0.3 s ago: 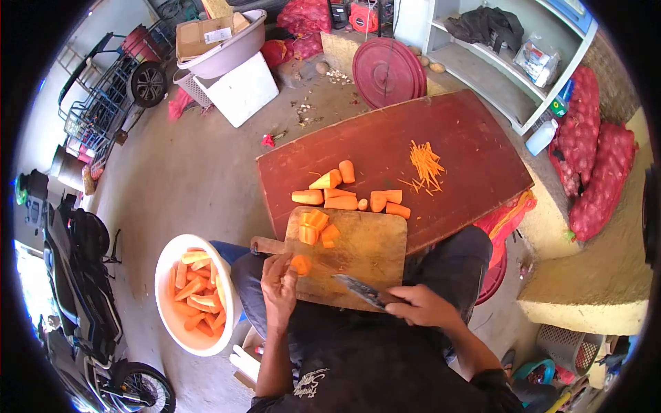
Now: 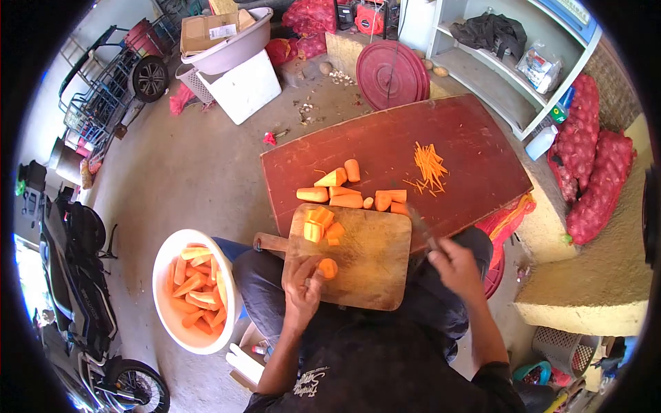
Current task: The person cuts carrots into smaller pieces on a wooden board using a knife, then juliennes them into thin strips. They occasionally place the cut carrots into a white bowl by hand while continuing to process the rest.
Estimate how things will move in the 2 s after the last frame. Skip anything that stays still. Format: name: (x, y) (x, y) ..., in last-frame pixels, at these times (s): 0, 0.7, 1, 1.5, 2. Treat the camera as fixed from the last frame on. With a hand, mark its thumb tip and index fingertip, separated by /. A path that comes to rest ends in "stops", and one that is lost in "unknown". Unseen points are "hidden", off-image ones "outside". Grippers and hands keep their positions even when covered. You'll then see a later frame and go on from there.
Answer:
kitchen knife: (424, 230) (379, 270) (375, 269) (383, 279) (362, 266)
short round carrot chunk: (327, 268) (338, 262) (345, 261) stops
left hand: (319, 270)/(318, 257) (335, 271)/(329, 254) (346, 272)/(338, 255) (350, 271)/(347, 253) (351, 274)/(347, 255)
right hand: (432, 254)/(431, 248) (390, 289)/(388, 286) (389, 290)/(386, 276) (398, 303)/(395, 279) (377, 294)/(376, 274)

